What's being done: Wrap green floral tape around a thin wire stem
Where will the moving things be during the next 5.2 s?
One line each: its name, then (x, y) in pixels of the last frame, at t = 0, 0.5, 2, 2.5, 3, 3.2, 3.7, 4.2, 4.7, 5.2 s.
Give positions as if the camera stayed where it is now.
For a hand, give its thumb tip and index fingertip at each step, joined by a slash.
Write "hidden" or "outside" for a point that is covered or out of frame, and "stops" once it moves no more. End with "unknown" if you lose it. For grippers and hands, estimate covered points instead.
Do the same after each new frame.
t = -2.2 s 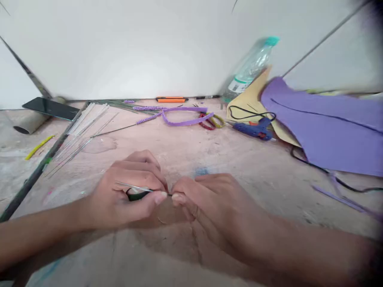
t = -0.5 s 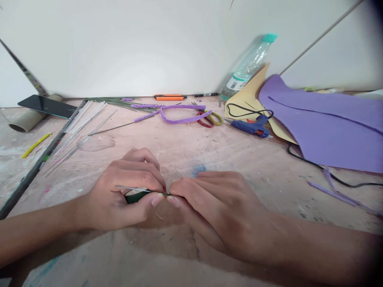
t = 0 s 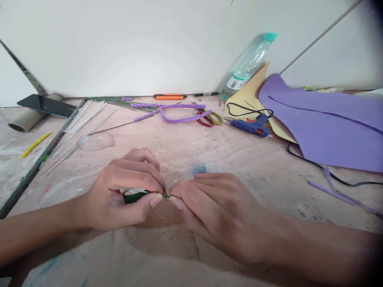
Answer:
thin wire stem wrapped in green: (168, 195) (168, 196) (169, 196) (169, 195) (170, 195) (178, 199) (168, 199) (181, 204) (167, 204) (184, 209)
green floral tape roll: (135, 195) (137, 194) (135, 194) (136, 195) (135, 196) (135, 199) (137, 200) (136, 201) (136, 206) (136, 205)
left hand: (167, 196)/(165, 207) (173, 197)/(168, 207) (168, 195)/(174, 210) (169, 193)/(169, 207) (167, 194)/(170, 209) (167, 196)/(167, 212) (167, 201)/(171, 209) (167, 200)/(169, 214) (168, 207)/(168, 220) (168, 201)/(172, 218)
right hand: (178, 196)/(186, 214) (176, 195)/(182, 209) (181, 194)/(188, 212) (176, 196)/(185, 210) (173, 195)/(181, 206) (170, 194)/(180, 203) (179, 199)/(185, 218) (170, 202)/(183, 210) (175, 204)/(188, 223) (174, 204)/(186, 216)

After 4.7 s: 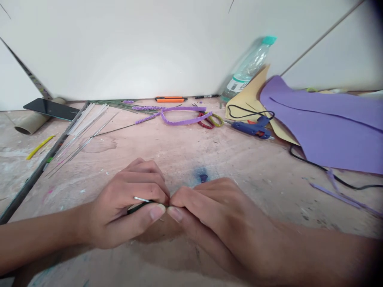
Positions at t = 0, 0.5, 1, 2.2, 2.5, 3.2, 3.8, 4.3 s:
thin wire stem wrapped in green: (167, 206) (184, 210) (168, 203) (167, 196) (167, 196) (168, 199) (176, 202) (167, 206)
left hand: (167, 209)/(167, 221) (168, 203)/(171, 219) (168, 202)/(170, 219) (162, 198)/(171, 213) (162, 197)/(167, 210) (167, 205)/(170, 214) (165, 199)/(171, 214) (164, 208)/(168, 219)
right hand: (175, 205)/(187, 224) (174, 205)/(186, 218) (175, 202)/(178, 215) (179, 195)/(177, 207) (177, 194)/(174, 207) (177, 198)/(182, 213) (173, 199)/(178, 207) (181, 205)/(184, 224)

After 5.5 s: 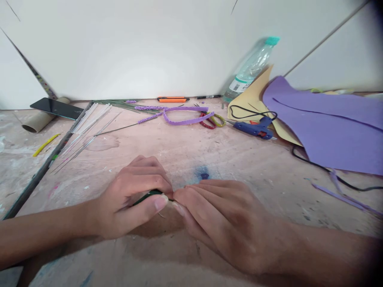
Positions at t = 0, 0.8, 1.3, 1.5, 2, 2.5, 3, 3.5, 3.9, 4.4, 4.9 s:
thin wire stem wrapped in green: (172, 199) (175, 187) (176, 184) (187, 186) (175, 186) (173, 185) (182, 190) (175, 191) (175, 189) (178, 189) (173, 191)
green floral tape roll: (147, 195) (159, 189) (143, 191) (151, 191) (148, 192) (158, 193) (160, 192) (158, 204) (160, 206) (162, 201) (164, 208)
left hand: (170, 198)/(173, 207) (162, 187)/(168, 191) (159, 184)/(164, 194) (159, 187)/(166, 198) (163, 184)/(166, 191) (161, 184)/(164, 190) (164, 186)/(167, 196) (167, 191)/(164, 197) (163, 186)/(162, 194) (164, 187)/(161, 196) (162, 190)/(160, 197)
right hand: (182, 201)/(184, 218) (194, 184)/(191, 200) (186, 185)/(189, 195) (181, 189)/(185, 190) (189, 184)/(183, 193) (192, 182)/(190, 199) (174, 189)/(181, 188) (191, 185)/(189, 201) (197, 186)/(187, 198) (183, 188)/(182, 191) (197, 193)/(188, 204)

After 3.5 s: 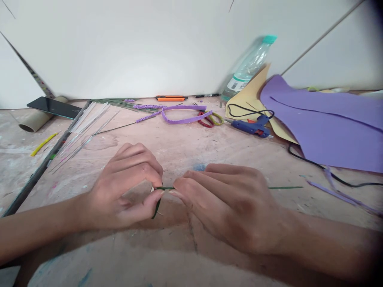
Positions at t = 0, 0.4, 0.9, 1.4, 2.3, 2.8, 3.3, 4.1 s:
thin wire stem wrapped in green: (172, 188) (172, 186) (176, 186) (170, 188) (172, 183) (176, 179) (175, 180) (174, 185)
green floral tape roll: (156, 201) (157, 204) (159, 198) (162, 205) (162, 193) (155, 198) (153, 193) (158, 193)
left hand: (165, 189)/(161, 195) (160, 184)/(160, 191) (162, 185)/(158, 193) (160, 188)/(158, 194) (172, 190)/(169, 189) (170, 184)/(164, 189) (168, 183)/(164, 188) (167, 183)/(165, 192)
right hand: (188, 182)/(186, 198) (194, 183)/(184, 195) (180, 186)/(179, 189) (194, 190)/(185, 201) (191, 188)/(189, 199) (195, 183)/(183, 184) (194, 179)/(186, 189) (187, 179)/(190, 196)

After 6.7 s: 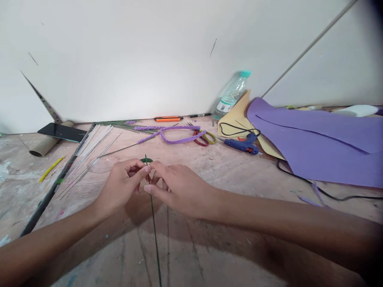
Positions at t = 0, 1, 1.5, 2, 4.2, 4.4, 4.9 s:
thin wire stem wrapped in green: (153, 215) (96, 164) (95, 166) (104, 169) (106, 169) (107, 171) (103, 170)
green floral tape roll: (147, 162) (153, 159) (155, 169) (159, 185) (159, 180) (160, 185) (160, 188)
red and yellow handled scissors: (202, 136) (220, 142) hidden hidden (212, 191) (191, 184) (183, 182)
long purple fringed strip: (162, 133) (167, 137) (170, 137) (175, 137) stops
left hand: (156, 165)/(149, 178) (138, 159)/(131, 167) (142, 167)/(137, 176) (145, 172)/(142, 181) (143, 170)/(142, 179) (145, 171)/(144, 179) (145, 174)/(142, 182)
right hand: (146, 187)/(149, 182) (229, 141)/(231, 142) unknown

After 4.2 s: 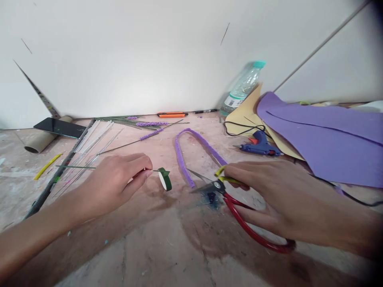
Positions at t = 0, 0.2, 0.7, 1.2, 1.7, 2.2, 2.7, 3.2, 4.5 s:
thin wire stem wrapped in green: (105, 168) (106, 170) (101, 169) (100, 168) (97, 163) (118, 177) (131, 187) (136, 200) (139, 204)
green floral tape roll: (165, 180) (166, 186) (166, 190) (162, 187) (162, 180) (152, 169) stops
red and yellow handled scissors: (226, 194) (202, 186) (192, 184) (192, 183) (189, 172) (155, 129) stops
left hand: (147, 170)/(146, 179) (149, 171)/(147, 180) (149, 174)/(146, 183) (148, 174)/(142, 182) (140, 166)/(140, 172) (149, 174)/(151, 183) (161, 179)/(152, 196) (164, 191)/(158, 209) (167, 197)/(163, 210)
right hand: (230, 195)/(239, 191) (203, 190)/(216, 188) (193, 189)/(214, 187) (194, 188)/(213, 186) (191, 174)/(211, 176) (168, 134)/(176, 139) (187, 184)/(189, 189) (184, 194)/(181, 194) (185, 193)/(190, 199)

